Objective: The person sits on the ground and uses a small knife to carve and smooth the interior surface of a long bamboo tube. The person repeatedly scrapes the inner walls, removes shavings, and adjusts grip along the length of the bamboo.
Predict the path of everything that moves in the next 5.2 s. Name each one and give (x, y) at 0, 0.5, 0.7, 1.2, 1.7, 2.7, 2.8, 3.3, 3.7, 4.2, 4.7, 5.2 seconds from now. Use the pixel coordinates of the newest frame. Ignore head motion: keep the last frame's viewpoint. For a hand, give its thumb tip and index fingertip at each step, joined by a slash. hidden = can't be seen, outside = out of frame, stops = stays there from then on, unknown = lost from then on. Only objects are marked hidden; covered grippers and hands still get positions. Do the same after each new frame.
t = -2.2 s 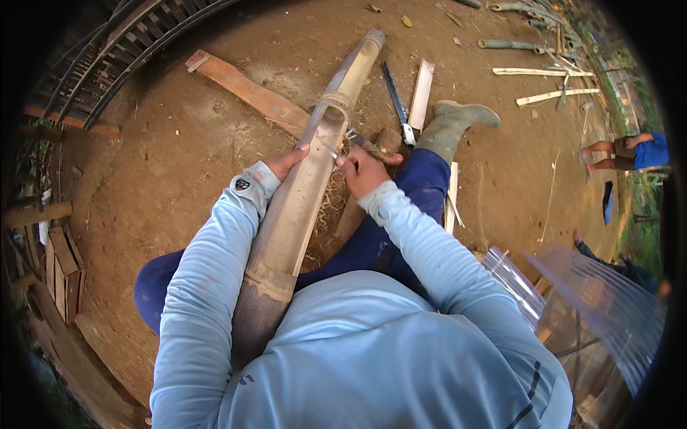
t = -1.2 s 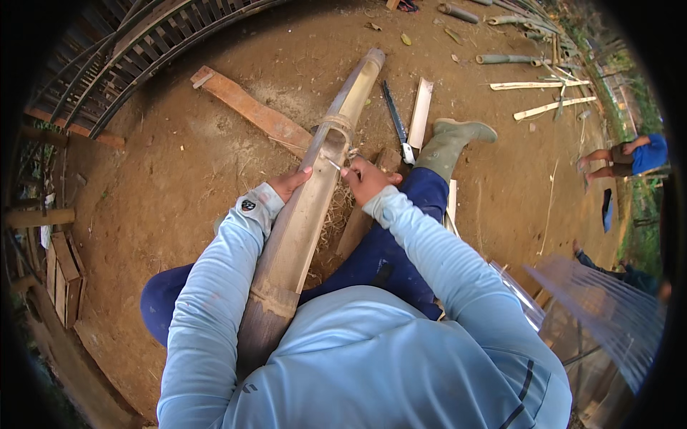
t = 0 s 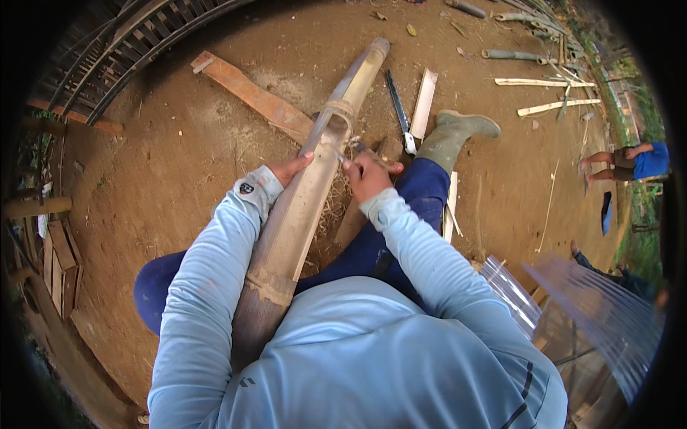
long carved bamboo tube: (311, 186) (311, 185) (312, 186) (312, 188) (310, 188) (305, 183) (308, 183) (294, 189) stops
small carving knife: (341, 158) (345, 139) (349, 135) (345, 138) (345, 143) (356, 118) (360, 118) (387, 155) (375, 156) (354, 161) (339, 180) (337, 181)
left hand: (311, 155)/(318, 159) (313, 152)/(319, 152) (313, 153)/(319, 156) (316, 156)/(320, 153) (312, 156)/(318, 157) (306, 158)/(312, 159) (310, 160)/(314, 155) (292, 173)/(304, 180) (297, 168)/(307, 176) (297, 163)/(313, 175) (298, 162)/(310, 174) (296, 153)/(313, 169)
right hand: (349, 162)/(355, 165) (352, 143)/(357, 145) (354, 137)/(360, 144) (349, 143)/(356, 148) (351, 150)/(358, 154) (345, 129)/(355, 125) (346, 129)/(355, 126) (372, 153)/(388, 148) (372, 161)/(374, 158) (358, 172)/(353, 172) (345, 191)/(340, 191) (343, 193)/(339, 192)

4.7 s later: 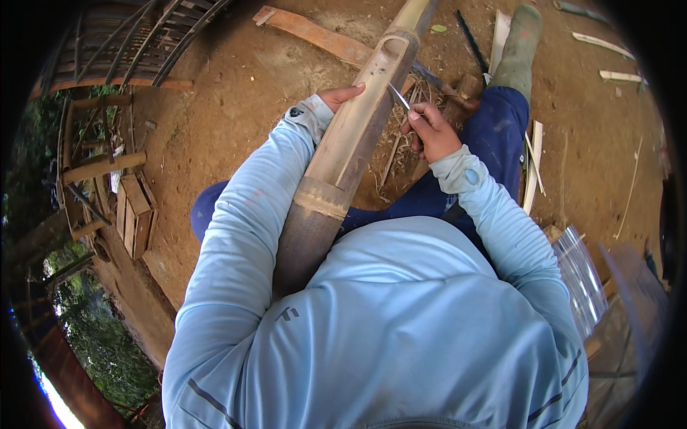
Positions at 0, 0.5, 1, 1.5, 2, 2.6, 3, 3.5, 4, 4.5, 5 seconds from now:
small carving knife: (405, 103) (403, 105) (399, 107) (398, 110) (397, 110) (409, 105) (404, 92) (400, 94) (402, 86) (413, 74) (406, 81)
right hand: (411, 114)/(407, 115) (408, 116)/(406, 117) (403, 118)/(402, 119) (402, 120)/(400, 121) (402, 121)/(400, 121) (413, 117)/(415, 109) (413, 101)/(415, 101) (410, 103)/(414, 107) (409, 96)/(412, 101) (417, 87)/(419, 93) (412, 91)/(415, 95)

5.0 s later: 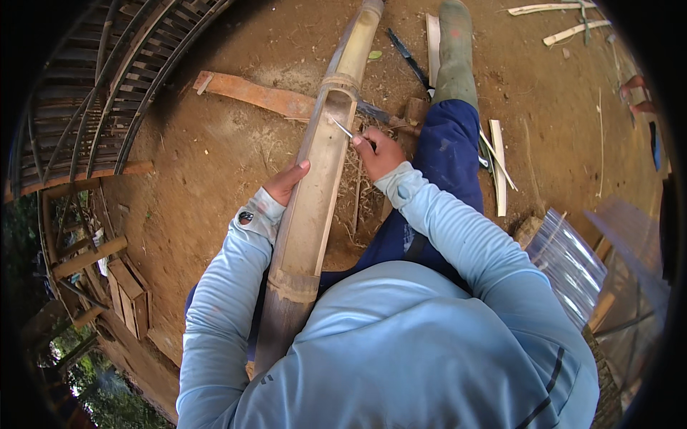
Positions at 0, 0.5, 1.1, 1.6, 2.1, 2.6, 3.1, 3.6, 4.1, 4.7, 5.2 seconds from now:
small carving knife: (348, 133) (347, 143) (352, 126) (354, 124) (353, 127) (352, 116) (355, 114) (362, 108) (379, 86) (382, 104) (361, 126)
left hand: (308, 162)/(321, 154) (307, 162)/(321, 153) (308, 162)/(322, 153) (309, 162)/(321, 151) (308, 162)/(320, 151) (307, 161)/(322, 151) (308, 161)/(320, 148) (304, 159)/(325, 155) (298, 159)/(327, 163) (299, 156)/(326, 162) (295, 166)/(333, 170)
right hand: (355, 143)/(360, 144) (356, 145)/(361, 149) (358, 129)/(364, 133) (361, 127)/(365, 132) (359, 125)/(364, 127) (359, 125)/(364, 130) (363, 116)/(369, 121) (372, 110)/(372, 116) (359, 90)/(368, 92) (382, 115)/(381, 107) (370, 136)/(372, 124)

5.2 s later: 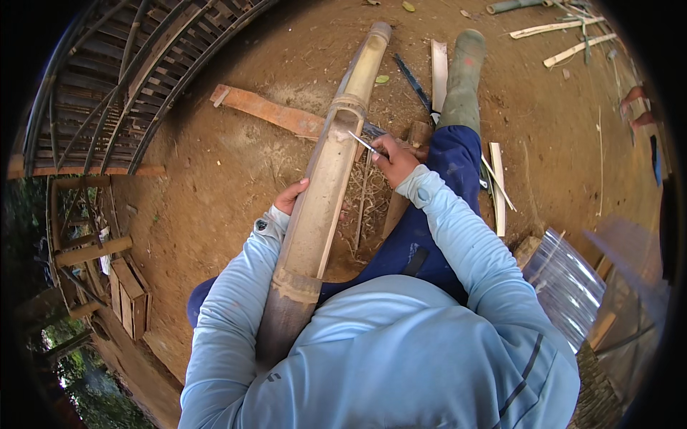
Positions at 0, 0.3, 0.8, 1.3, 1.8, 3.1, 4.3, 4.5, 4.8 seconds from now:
small carving knife: (367, 146) (354, 162) (359, 142) (360, 132) (364, 131) (396, 114) (353, 176) (353, 176) (353, 170)
left hand: (304, 178)/(340, 185) (315, 185)/(333, 189) (316, 189)/(333, 191) (314, 190)/(332, 193) (312, 188)/(332, 194) (311, 185)/(332, 193) (338, 192)/(335, 169) stops
right hand: (375, 155)/(377, 145) (366, 166)/(370, 164) (365, 149)/(371, 152) (366, 141)/(373, 142) (370, 138)/(376, 138) (381, 124)/(385, 126) (361, 179)/(369, 180) (360, 179)/(369, 179) (357, 174)/(367, 174)

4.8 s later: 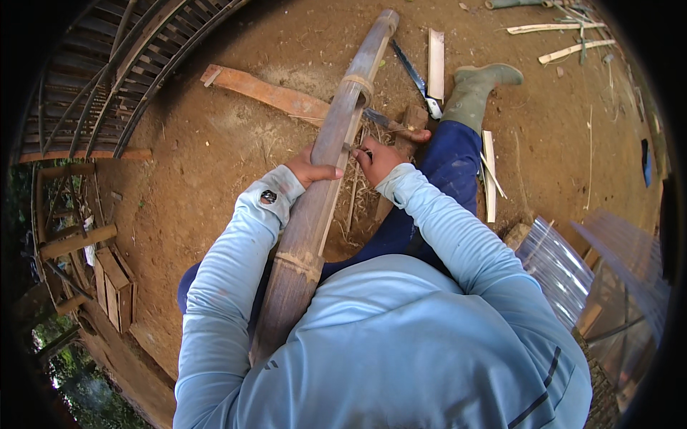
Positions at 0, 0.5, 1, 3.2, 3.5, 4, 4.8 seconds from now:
small carving knife: (353, 149) (356, 154) (363, 127) (382, 113) (381, 115) (370, 110) (362, 152)
right hand: (357, 153)/(366, 153) (363, 154)/(370, 152) (368, 129)/(373, 126) (389, 116)/(393, 114) (388, 119)/(392, 115) (381, 118)/(383, 116) (371, 161)/(372, 154)

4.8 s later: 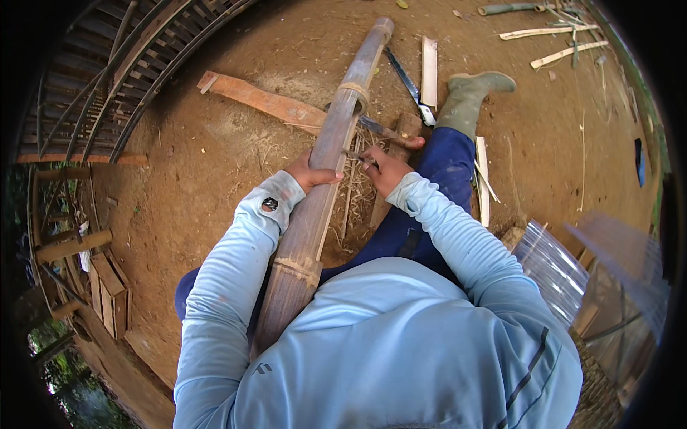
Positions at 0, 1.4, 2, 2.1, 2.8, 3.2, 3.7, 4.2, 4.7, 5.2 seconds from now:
small carving knife: (357, 157) (353, 154) (356, 127) (357, 123) (358, 118) (370, 135) (357, 148) (352, 152) (351, 140) (349, 150)
right hand: (366, 165)/(367, 158) (359, 157)/(364, 156) (358, 133)/(363, 133) (358, 128)/(363, 129) (361, 122)/(367, 123) (376, 139)/(372, 145) (366, 155)/(370, 154) (355, 156)/(361, 155) (359, 145)/(361, 142) (357, 155)/(360, 155)

